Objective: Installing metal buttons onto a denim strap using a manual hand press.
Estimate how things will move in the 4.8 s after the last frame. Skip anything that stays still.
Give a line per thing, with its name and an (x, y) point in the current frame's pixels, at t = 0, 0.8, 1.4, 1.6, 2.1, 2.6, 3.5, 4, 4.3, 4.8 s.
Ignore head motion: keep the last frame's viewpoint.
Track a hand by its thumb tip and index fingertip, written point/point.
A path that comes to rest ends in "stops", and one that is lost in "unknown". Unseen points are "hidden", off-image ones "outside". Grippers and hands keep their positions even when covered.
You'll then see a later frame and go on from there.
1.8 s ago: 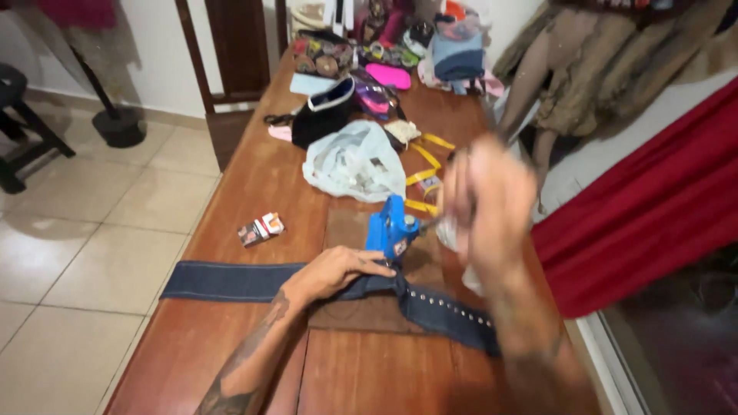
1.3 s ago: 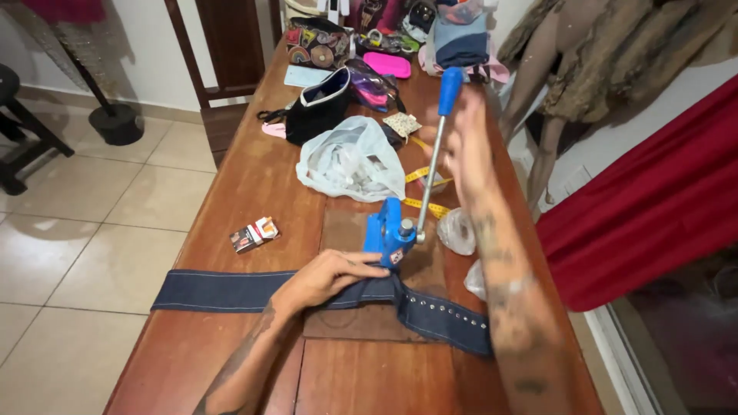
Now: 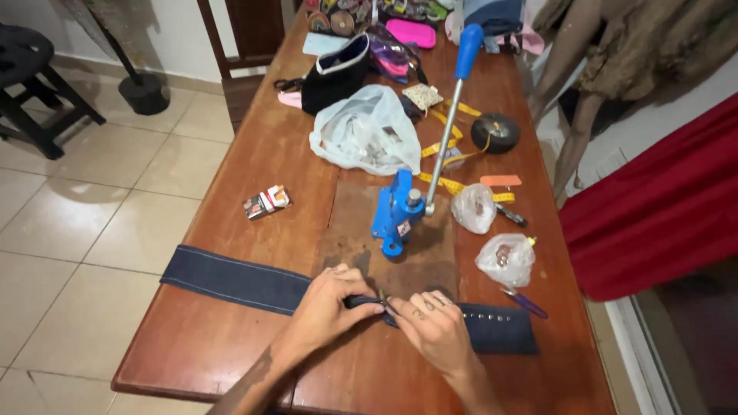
dark denim strap: (357, 303) (352, 328) (348, 328) (346, 331) (346, 332) (353, 335) (357, 323) (363, 316) (365, 327) (373, 331)
left hand: (385, 309)/(375, 303) (381, 333)/(376, 333) (368, 325)/(368, 325) (366, 323)/(365, 323) (364, 326)/(363, 327) (366, 325)/(364, 322) (374, 312)/(375, 309) (387, 305)/(388, 303) (387, 312)/(386, 310) (368, 351)/(382, 347)
right hand: (395, 309)/(392, 300) (378, 320)/(395, 329) (423, 255)/(430, 234) (398, 248)/(408, 239) (390, 251)/(396, 236) (430, 329)/(424, 320) (393, 307)/(390, 304) (398, 302)/(397, 308) (401, 311)/(403, 308) (412, 348)/(407, 347)

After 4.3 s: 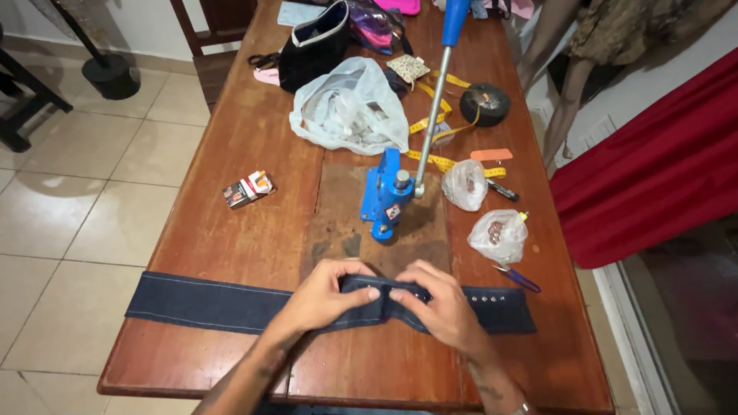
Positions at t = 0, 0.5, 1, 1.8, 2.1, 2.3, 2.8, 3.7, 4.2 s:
purple thread snips: (518, 278) (518, 278) (516, 270) (409, 315) (408, 318) (405, 322) (409, 331) (399, 327) (399, 328)
left hand: (379, 293)/(378, 290) (361, 334)/(375, 329) (335, 336)/(352, 313) (351, 347)/(372, 317) (354, 343)/(373, 322) (365, 329)/(372, 323) (363, 332)/(372, 325) (357, 338)/(364, 334) (357, 338)/(359, 337)
right hand: (393, 290)/(395, 287) (406, 328)/(401, 327) (518, 273)/(525, 257) (411, 328)/(416, 312) (408, 337)/(417, 322) (404, 339)/(413, 322) (403, 341)/(427, 333) (404, 344)/(417, 321) (400, 341)/(417, 326)

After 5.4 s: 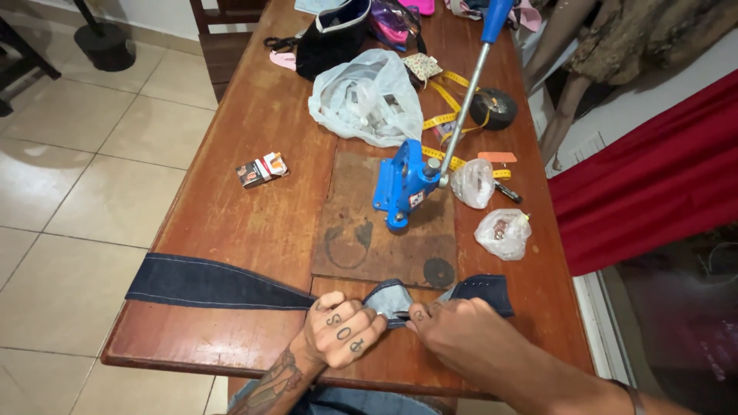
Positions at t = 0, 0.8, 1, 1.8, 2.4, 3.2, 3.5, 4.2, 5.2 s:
dark denim strap: (376, 301) (378, 301) (377, 300) (380, 301) (387, 299) (375, 336) (378, 322) (373, 322) (373, 317)
purple thread snips: (406, 316) (421, 319) (416, 318) (407, 314) (425, 309) (528, 274) hidden hidden (532, 271)
small metal button: hidden hidden hidden hidden hidden hidden hidden (484, 168) (466, 210)
left hand: (380, 317)/(384, 317) (384, 320)/(386, 320) (383, 321)/(384, 320) (386, 327)/(388, 322) (386, 321)/(386, 319) (363, 335)/(376, 331) (375, 326)/(379, 325) (379, 316)/(380, 318) (376, 313)/(377, 318)
right hand: (413, 326)/(422, 317) (424, 335)/(433, 326) (413, 332)/(432, 325) (412, 325)/(429, 316) (429, 324)/(441, 311) (520, 271)/(525, 268) (484, 191)/(486, 191) (480, 171)/(480, 165) (468, 216)/(470, 207)

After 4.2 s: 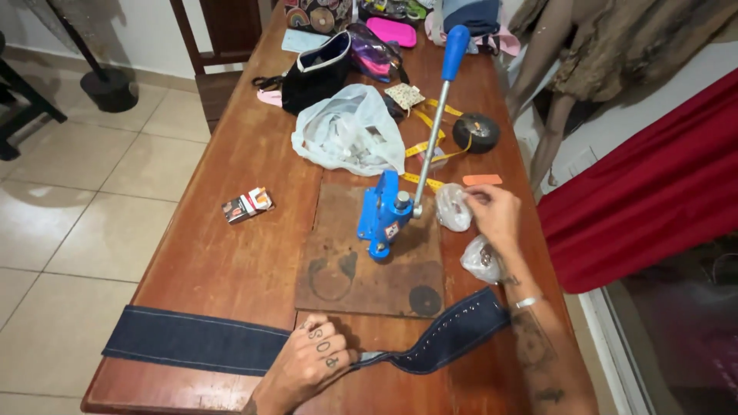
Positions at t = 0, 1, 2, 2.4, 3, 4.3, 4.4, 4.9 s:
dark denim strap: (352, 360) (353, 354) (349, 361) (343, 337) (354, 289) (353, 266) (356, 267) (364, 266)
small metal button: (467, 194) (449, 237) hidden hidden hidden hidden hidden hidden
left hand: (357, 353)/(360, 355) (354, 350)/(358, 354) (355, 352)/(352, 355) (364, 322)/(358, 325) (368, 259)/(365, 270) (367, 245)/(360, 227) (363, 246)/(367, 223) (386, 255)/(382, 245)
right hand: (463, 197)/(464, 191) (450, 244)/(452, 235) (381, 253)/(387, 244) (381, 316)/(379, 322) (392, 260)/(387, 265) (389, 248)/(390, 246) (389, 248)/(391, 245) (424, 247)/(428, 242)

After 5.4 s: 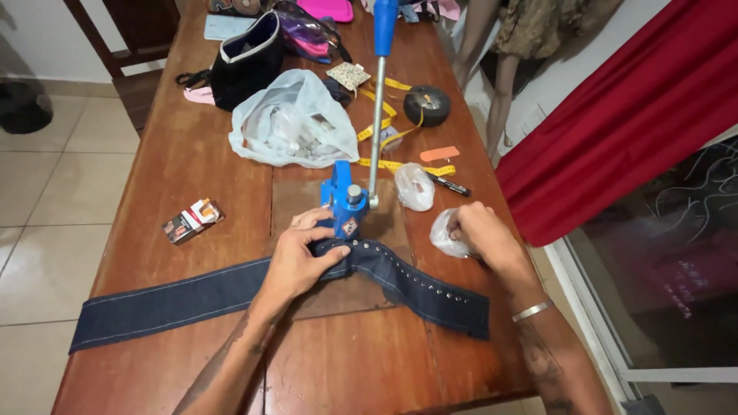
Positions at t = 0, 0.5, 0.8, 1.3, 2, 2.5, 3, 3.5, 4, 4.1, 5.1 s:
small metal button: hidden (466, 209) (370, 233) (353, 239) (350, 240) (340, 244) (340, 244) (340, 244) hidden hidden (338, 307)
left hand: (348, 254)/(341, 241) (346, 254)/(339, 244) (345, 253)/(337, 243) (343, 252)/(339, 240) (340, 252)/(340, 240) (338, 247)/(344, 242) (332, 246)/(342, 238) (339, 246)/(341, 246) stops
right hand: (456, 236)/(449, 232) (460, 221)/(459, 206) (372, 238)/(381, 226) (354, 238)/(378, 224) (350, 242)/(372, 244) (347, 251)/(351, 258) (334, 269)/(328, 260) (343, 251)/(361, 262) (345, 247)/(354, 239) (346, 247)/(352, 243) (344, 253)/(349, 245)

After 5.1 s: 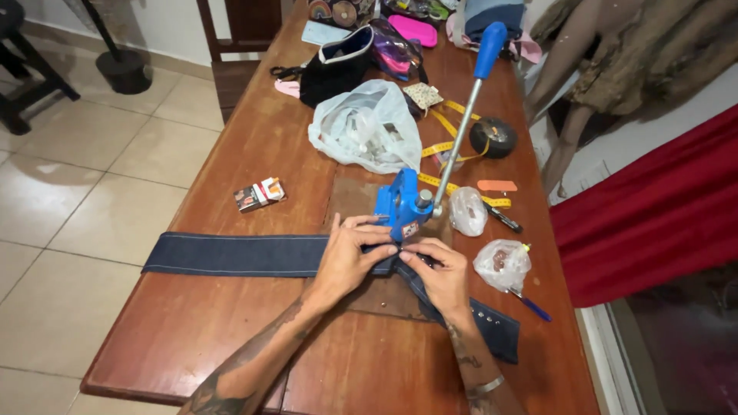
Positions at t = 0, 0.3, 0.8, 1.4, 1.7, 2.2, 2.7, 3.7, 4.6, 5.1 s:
dark denim strap: (383, 263) (383, 267) (380, 262) (373, 258) (373, 255) (382, 266) (381, 262) (382, 265) (394, 269) (397, 269)
small metal button: (383, 304) (383, 304) (383, 304) (383, 304) (383, 304) (383, 304) (386, 305) (404, 246) stops
left hand: (397, 253)/(397, 240) (395, 256)/(393, 236) (394, 254)/(383, 230) (384, 261)/(376, 233) (382, 263)/(386, 226) (396, 257)/(394, 246) (400, 253)/(397, 242) (399, 255)/(401, 238) (394, 251)/(401, 241) (389, 249)/(397, 249)
right hand: (401, 255)/(407, 250) (400, 252)/(405, 250) (385, 246)/(399, 249) (392, 246)/(401, 246) (392, 254)/(403, 250) (407, 274)/(424, 240) (387, 315)/(386, 302) (403, 243)/(410, 247) (405, 248)/(405, 246) (404, 247)/(400, 242)

